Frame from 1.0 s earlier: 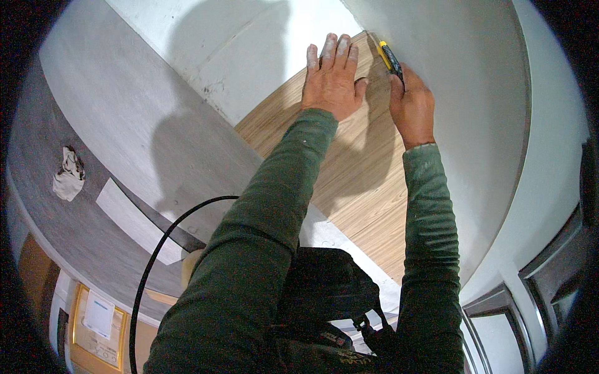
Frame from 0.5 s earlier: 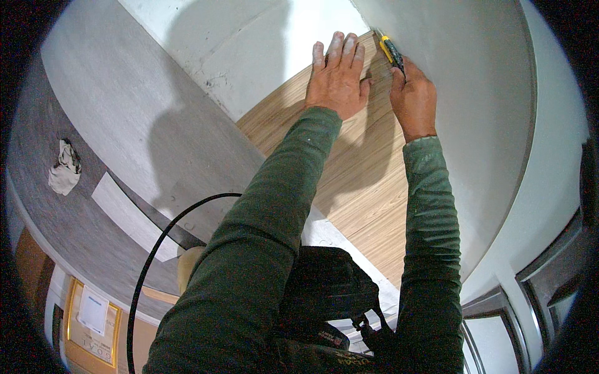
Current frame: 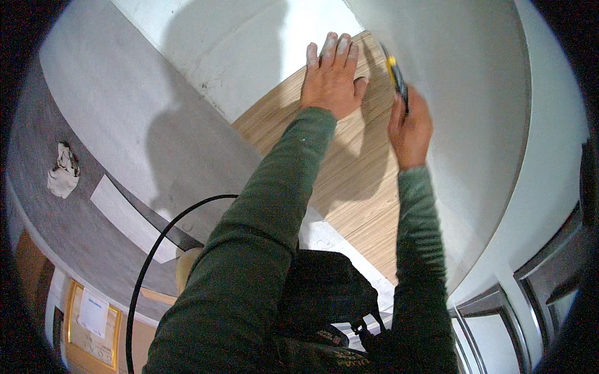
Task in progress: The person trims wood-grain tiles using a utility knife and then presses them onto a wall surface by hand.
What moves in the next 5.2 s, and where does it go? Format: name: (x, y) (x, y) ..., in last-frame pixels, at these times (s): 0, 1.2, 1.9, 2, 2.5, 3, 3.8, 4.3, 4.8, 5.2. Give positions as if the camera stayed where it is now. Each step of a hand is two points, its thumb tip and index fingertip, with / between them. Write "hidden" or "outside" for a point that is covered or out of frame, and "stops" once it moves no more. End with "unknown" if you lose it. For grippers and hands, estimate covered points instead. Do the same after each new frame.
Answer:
yellow and black utility knife: (398, 79) (367, 155) (365, 155) (366, 155) (392, 178) outside outside outside stops
small wood-grain tile piece: (312, 116) (312, 116) (316, 97) (318, 97) (203, 309) (237, 359) outside outside stops
left hand: (364, 80)/(354, 44) (360, 60)/(331, 29) (359, 47)/(329, 31) (356, 42)/(331, 35) (158, 348)/(156, 272) (230, 373)/(230, 355) outside outside stops
right hand: (397, 99)/(405, 86) (359, 168)/(379, 157) (359, 168)/(377, 157) (360, 168)/(377, 157) (379, 185)/(398, 172) outside outside outside stops

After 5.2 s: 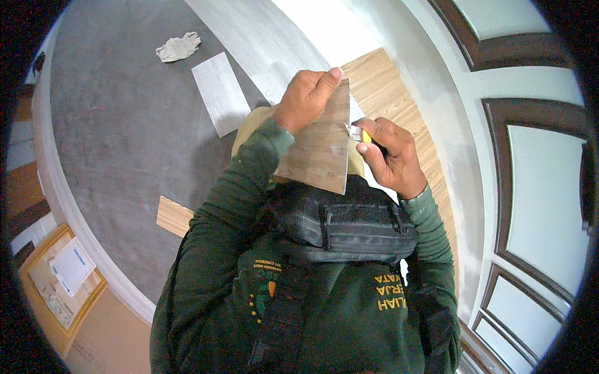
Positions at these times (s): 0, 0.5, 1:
yellow and black utility knife: (367, 137) (342, 139) (339, 122)
small wood-grain tile piece: (320, 143) (302, 129) (301, 131)
left hand: (337, 71)/(327, 99) (305, 53)/(299, 87) (307, 55)/(303, 87)
right hand: (360, 145)/(358, 127) (335, 152)/(334, 127) (330, 136)/(329, 115)

